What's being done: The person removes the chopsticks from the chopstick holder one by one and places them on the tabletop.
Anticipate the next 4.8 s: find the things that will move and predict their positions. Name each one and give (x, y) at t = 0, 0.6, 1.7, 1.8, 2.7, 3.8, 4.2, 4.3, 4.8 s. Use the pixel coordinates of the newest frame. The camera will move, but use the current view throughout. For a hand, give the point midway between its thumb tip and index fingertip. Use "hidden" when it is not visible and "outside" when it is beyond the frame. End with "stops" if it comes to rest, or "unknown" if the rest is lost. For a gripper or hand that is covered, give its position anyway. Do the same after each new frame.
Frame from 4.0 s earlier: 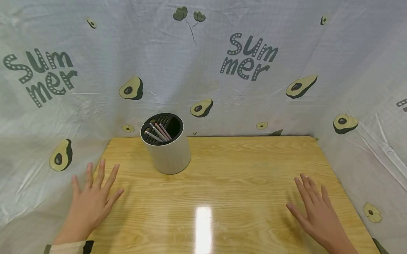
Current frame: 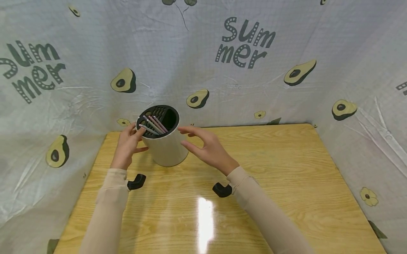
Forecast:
purple straw-like chopstick: (162, 125) (162, 125) (161, 124) (161, 123) (159, 111) (171, 96) (186, 108) (190, 110) (206, 121)
right hand: (178, 137) (164, 128) (158, 126) (157, 125) (153, 108) (163, 88) (178, 97) (182, 99) (202, 107)

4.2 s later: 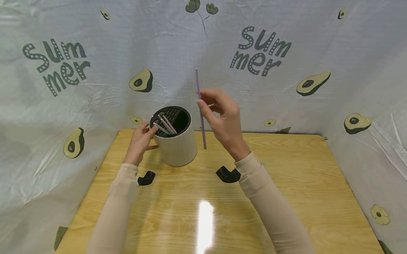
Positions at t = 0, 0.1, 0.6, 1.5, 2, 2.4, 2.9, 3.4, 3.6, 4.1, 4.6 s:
purple straw-like chopstick: (201, 110) (205, 112) (220, 124) (234, 152) (244, 162) (248, 168) (254, 175) (256, 180) (255, 183) stops
right hand: (196, 99) (199, 101) (216, 110) (235, 128) (243, 141) (243, 151) (249, 158) (252, 163) stops

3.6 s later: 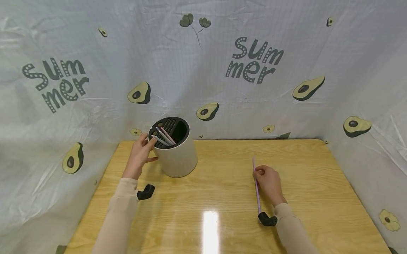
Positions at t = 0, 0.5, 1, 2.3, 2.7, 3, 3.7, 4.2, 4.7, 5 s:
purple straw-like chopstick: (257, 190) (257, 191) (256, 191) (257, 178) stops
right hand: (252, 171) (252, 173) (252, 172) (242, 154) (234, 148) (228, 149) (212, 149) (197, 147) (183, 141) (179, 137)

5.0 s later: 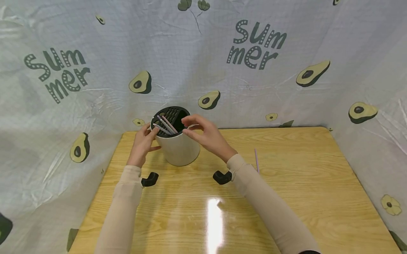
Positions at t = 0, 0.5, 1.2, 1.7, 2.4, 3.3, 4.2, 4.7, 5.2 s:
pink straw-like chopstick: (170, 125) (170, 125) (170, 125) (170, 124) (172, 120) (170, 111) (180, 99) (197, 111) (208, 126)
right hand: (180, 127) (170, 124) (166, 127) (168, 129) (166, 120) (163, 109) (173, 94) (188, 99) (199, 112)

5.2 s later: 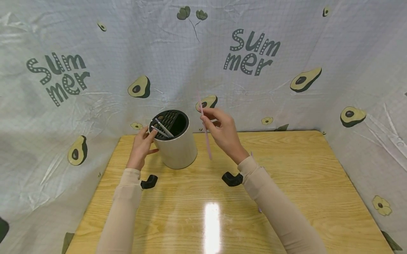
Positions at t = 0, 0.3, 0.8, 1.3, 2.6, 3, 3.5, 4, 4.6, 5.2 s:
pink straw-like chopstick: (206, 129) (207, 132) (210, 139) (217, 148) (237, 169) (240, 173) (240, 178) stops
right hand: (197, 115) (200, 120) (204, 128) (212, 134) (233, 152) (236, 155) (236, 160) (235, 162) stops

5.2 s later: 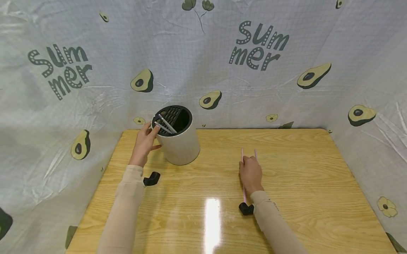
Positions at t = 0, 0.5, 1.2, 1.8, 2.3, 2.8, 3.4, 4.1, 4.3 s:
pink straw-like chopstick: (244, 179) (239, 160) stops
right hand: (238, 161) (239, 154) (225, 144) (213, 138) (196, 133) (186, 129) (174, 128) (167, 131) (167, 130)

